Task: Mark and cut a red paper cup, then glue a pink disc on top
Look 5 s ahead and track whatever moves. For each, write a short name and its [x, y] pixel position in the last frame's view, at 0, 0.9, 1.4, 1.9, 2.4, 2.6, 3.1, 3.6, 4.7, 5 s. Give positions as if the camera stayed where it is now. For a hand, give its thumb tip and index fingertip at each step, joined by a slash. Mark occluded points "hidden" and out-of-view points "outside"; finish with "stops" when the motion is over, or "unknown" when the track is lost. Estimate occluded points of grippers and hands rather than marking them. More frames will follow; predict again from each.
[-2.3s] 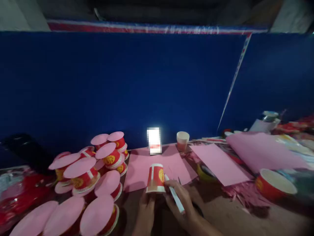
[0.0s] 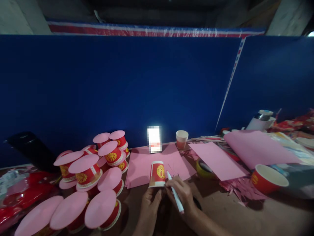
white marker pen: [175, 193] [172, 194] [178, 183] [174, 183] stops
right hand: [169, 187]/[166, 189] [166, 190]/[161, 188] [171, 180]/[170, 170] [164, 188]/[167, 170] stops

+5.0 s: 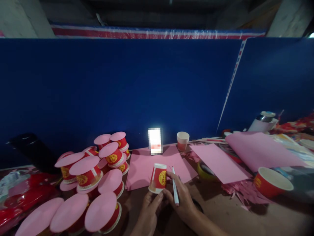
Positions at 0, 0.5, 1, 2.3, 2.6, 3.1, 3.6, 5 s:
white marker pen: [175, 186] [175, 186] [174, 186] [174, 188] [176, 188] [174, 198] [177, 196] [177, 194]
right hand: [167, 190]/[167, 173] [166, 189]/[167, 173] [165, 189]/[165, 172] [167, 191]/[166, 175] [167, 190]/[167, 174] [168, 197]/[163, 188] [170, 195]/[168, 193] [170, 193]/[169, 192]

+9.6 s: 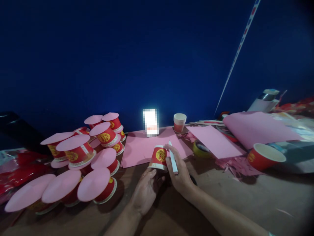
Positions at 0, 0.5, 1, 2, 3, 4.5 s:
white marker pen: [173, 158] [172, 159] [171, 159] [171, 159] [176, 153] [177, 169]
right hand: [168, 158]/[167, 146] [167, 160]/[165, 147] [166, 161]/[166, 147] [166, 161]/[166, 147] [171, 154]/[166, 145] [171, 168]/[169, 170]

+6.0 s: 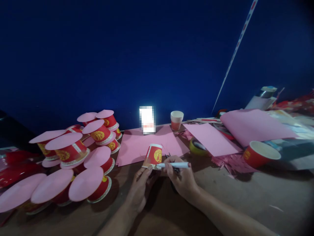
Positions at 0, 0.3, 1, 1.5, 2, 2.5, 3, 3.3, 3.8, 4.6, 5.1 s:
left hand: [154, 165]/[158, 161] [153, 165]/[157, 161] [153, 165]/[157, 162] [153, 165]/[156, 160] [152, 166]/[157, 160] [153, 165]/[156, 158] [152, 165]/[155, 158] [152, 165]/[154, 157] [153, 166]/[155, 159] [153, 166]/[155, 160] [152, 164]/[152, 155]

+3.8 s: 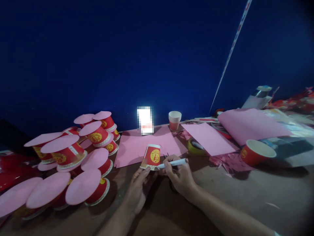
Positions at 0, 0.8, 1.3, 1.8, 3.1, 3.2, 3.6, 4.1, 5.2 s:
red paper cup with gold emblem: [151, 157] [152, 157] [151, 157] [151, 157] [152, 157] [152, 157] [153, 157] [155, 159] [160, 161]
white marker pen: [172, 163] [172, 163] [171, 163] [172, 163] [172, 163] [172, 163] [180, 160] [175, 157] [176, 155]
left hand: [151, 167]/[153, 160] [151, 167]/[153, 161] [150, 165]/[150, 156] [150, 167]/[151, 158] [149, 167]/[151, 159] [149, 167]/[151, 159] [147, 166]/[148, 161] [146, 166]/[149, 162] [157, 173]/[162, 166]
right hand: [165, 163]/[164, 167] [166, 162]/[165, 166] [165, 162]/[165, 169] [166, 162]/[165, 167] [167, 162]/[166, 167] [166, 162]/[166, 168] [173, 156]/[170, 150] [168, 158]/[168, 146] [168, 158]/[171, 145]

